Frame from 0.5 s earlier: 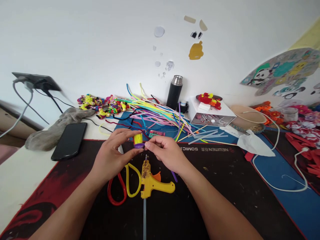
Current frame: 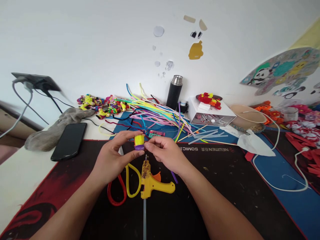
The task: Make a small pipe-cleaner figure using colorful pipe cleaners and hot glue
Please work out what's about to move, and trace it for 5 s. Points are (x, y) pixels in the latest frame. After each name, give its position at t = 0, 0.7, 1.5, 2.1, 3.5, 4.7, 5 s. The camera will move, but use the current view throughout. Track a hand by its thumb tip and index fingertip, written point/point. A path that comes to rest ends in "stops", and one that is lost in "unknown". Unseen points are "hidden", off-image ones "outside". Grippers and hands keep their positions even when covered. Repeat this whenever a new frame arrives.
left hand: (144, 150)/(143, 135) (143, 153)/(145, 135) (144, 150)/(144, 137) (145, 150)/(145, 138) (144, 149)/(142, 136) (139, 155)/(144, 135) (145, 153)/(146, 133)

